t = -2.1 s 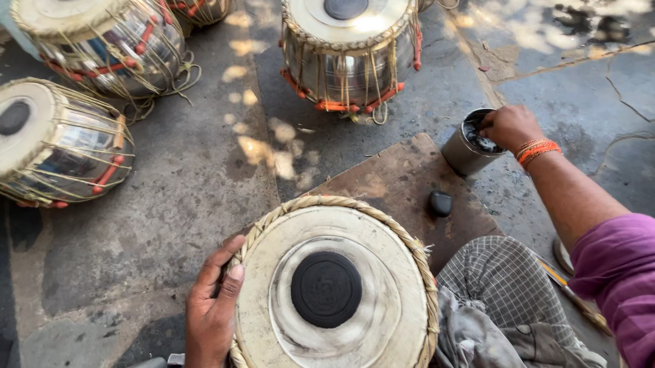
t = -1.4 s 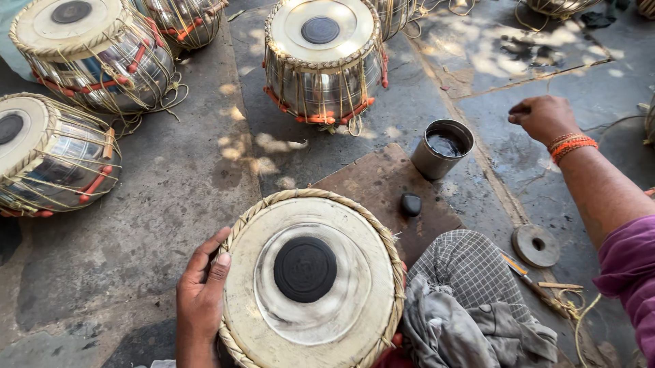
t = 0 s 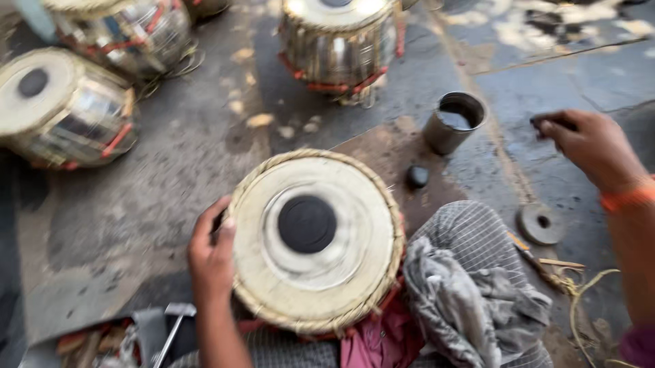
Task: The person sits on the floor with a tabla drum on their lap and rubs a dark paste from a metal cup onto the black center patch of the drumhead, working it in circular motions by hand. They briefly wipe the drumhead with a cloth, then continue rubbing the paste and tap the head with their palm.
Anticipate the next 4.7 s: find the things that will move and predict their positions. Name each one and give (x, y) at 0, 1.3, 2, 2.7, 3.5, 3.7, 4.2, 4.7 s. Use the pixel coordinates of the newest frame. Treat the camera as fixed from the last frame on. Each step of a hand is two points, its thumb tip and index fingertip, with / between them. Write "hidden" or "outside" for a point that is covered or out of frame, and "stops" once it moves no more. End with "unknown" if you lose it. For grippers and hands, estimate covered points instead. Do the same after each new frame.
tabla drum with cream head and black center patch: (312, 237) (299, 231) (304, 238) (304, 229) (315, 236) (315, 234) (314, 229) (319, 233)
small dark rubbing tool: (548, 122) (296, 180) (336, 265) (289, 187) (350, 191) (334, 180) (308, 190) (356, 223)
left hand: (229, 222)/(225, 203) (238, 195)/(230, 176) (239, 200)/(226, 186) (252, 197)/(238, 172) (253, 207)/(226, 211) (255, 197)/(222, 181) (259, 195)/(239, 179) (257, 198)/(233, 198)
right hand: (543, 127)/(541, 123) (289, 188)/(282, 180) (329, 264)/(323, 255) (284, 192)/(273, 186) (342, 200)/(338, 188) (326, 190)/(320, 179) (306, 196)/(294, 189) (347, 230)/(343, 217)

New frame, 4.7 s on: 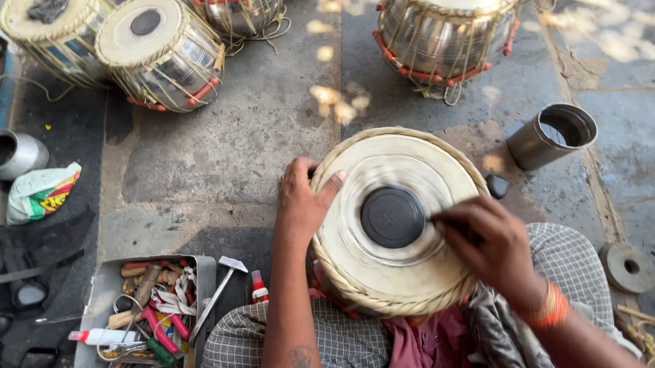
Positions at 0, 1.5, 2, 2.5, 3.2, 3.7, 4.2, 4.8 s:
tabla drum with cream head and black center patch: (399, 225) (410, 219) (409, 215) stops
small dark rubbing tool: (452, 225) (453, 179) (411, 179) (465, 228) (426, 169) (471, 220) (458, 171) (444, 180)
left hand: (343, 174)/(316, 169) (359, 169)/(334, 136) (362, 170)/(338, 139) (363, 171)/(338, 141) (362, 174)/(338, 142) (362, 173)/(331, 151) (363, 169)/(337, 130) (364, 173)/(339, 141)
right hand: (440, 230)/(439, 215) (443, 187)/(436, 175) (411, 186)/(398, 175) (452, 231)/(447, 219) (421, 174)/(412, 165) (459, 222)/(454, 211) (444, 181)/(437, 167) (441, 187)/(432, 172)

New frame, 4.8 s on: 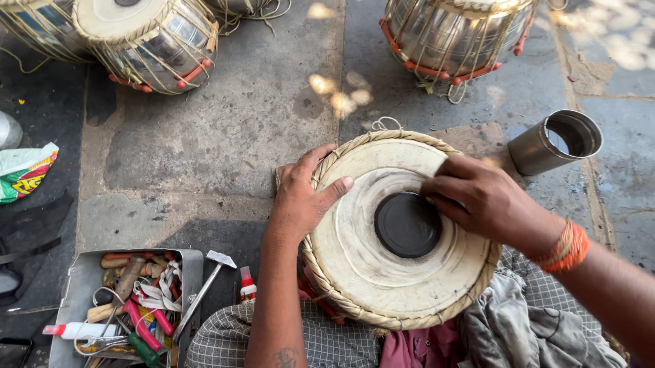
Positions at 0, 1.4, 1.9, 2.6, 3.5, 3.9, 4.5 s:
tabla drum with cream head and black center patch: (404, 229) (405, 230) (395, 231) (404, 233) (405, 234) (389, 229) (393, 225)
small dark rubbing tool: (438, 197) (458, 212) (464, 183) (442, 168) (457, 210) (609, 134) (575, 125)
left hand: (355, 183)/(331, 147) (356, 188)/(337, 141) (342, 189)/(316, 147) (359, 187)/(343, 139) (359, 186)/(342, 141) (334, 184)/(311, 158) (336, 175)/(317, 157)
right hand: (434, 205)/(426, 188) (448, 218)/(442, 204) (434, 191)/(431, 180) (428, 179)/(423, 169) (448, 218)/(442, 203) (603, 126)/(593, 125) (560, 117)/(561, 106)

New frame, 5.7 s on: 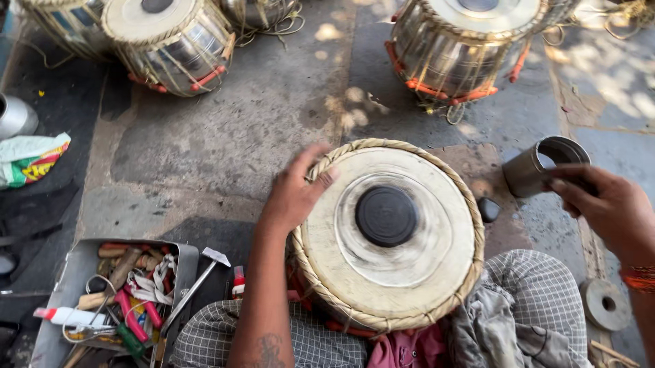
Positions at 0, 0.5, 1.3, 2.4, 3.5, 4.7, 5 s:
small dark rubbing tool: (569, 179) (386, 176) (427, 197) (413, 198) (416, 200) (440, 240) (432, 203)
left hand: (335, 167)/(320, 140) (336, 171)/(326, 148) (337, 169)/(324, 150) (339, 183)/(327, 151) (348, 183)/(328, 151) (345, 182)/(319, 155) (347, 180)/(329, 141)
right hand: (551, 180)/(546, 169) (380, 183)/(371, 172) (417, 203)/(414, 192) (404, 203)/(400, 190) (408, 206)/(403, 192) (424, 244)/(425, 229) (419, 207)/(414, 193)

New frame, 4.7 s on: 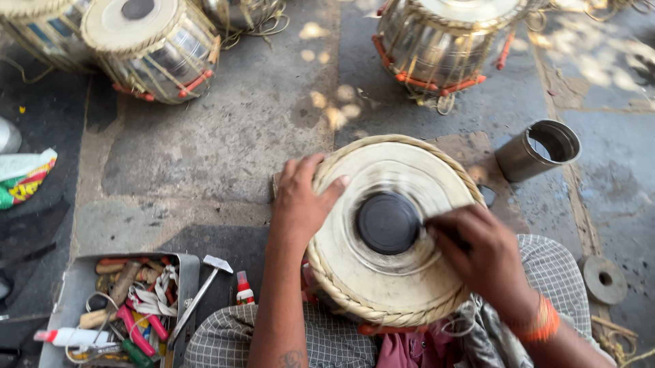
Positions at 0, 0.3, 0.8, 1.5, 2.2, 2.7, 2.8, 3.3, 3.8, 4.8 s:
small dark rubbing tool: (447, 230) (437, 194) (429, 205) (428, 185) (451, 224) (414, 180) (402, 187) (427, 195) (450, 195) (419, 194)
left hand: (348, 180)/(320, 155) (350, 178)/(329, 140) (349, 178)/(330, 145) (346, 177)/(329, 143) (346, 178)/(321, 152) (349, 178)/(329, 142) stops
right hand: (431, 235)/(432, 221) (424, 200)/(418, 186) (418, 211)/(412, 197) (415, 194)/(409, 181) (438, 226)/(435, 215) (406, 188)/(399, 177) (398, 191)/(388, 179) (421, 201)/(413, 189) (439, 201)/(435, 189) (417, 202)/(409, 189)

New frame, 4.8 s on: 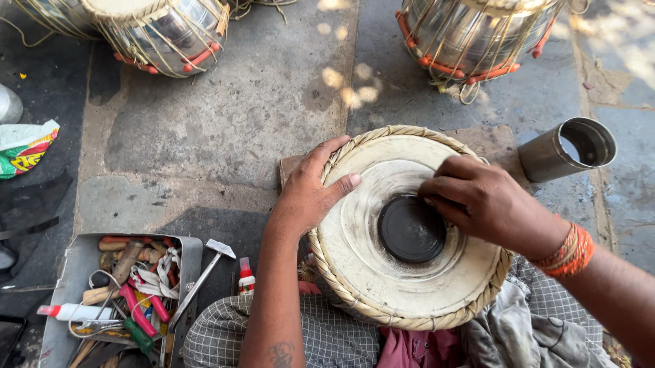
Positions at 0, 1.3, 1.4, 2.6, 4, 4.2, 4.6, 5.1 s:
small dark rubbing tool: (436, 198) (469, 236) (469, 252) (467, 226) (481, 208) (471, 191) (433, 186) (477, 239)
left hand: (361, 180)/(344, 139) (357, 174)/(339, 136) (355, 174)/(338, 137) (356, 174)/(334, 145) (359, 178)/(333, 145) (365, 179)/(345, 133) (365, 179)/(342, 146) (360, 182)/(331, 155)
right hand: (433, 207)/(425, 191) (452, 236)/(448, 221) (454, 250)/(450, 234) (453, 229)/(451, 214) (465, 210)/(465, 197) (458, 195)/(454, 180) (432, 192)/(421, 175) (460, 239)/(461, 228)

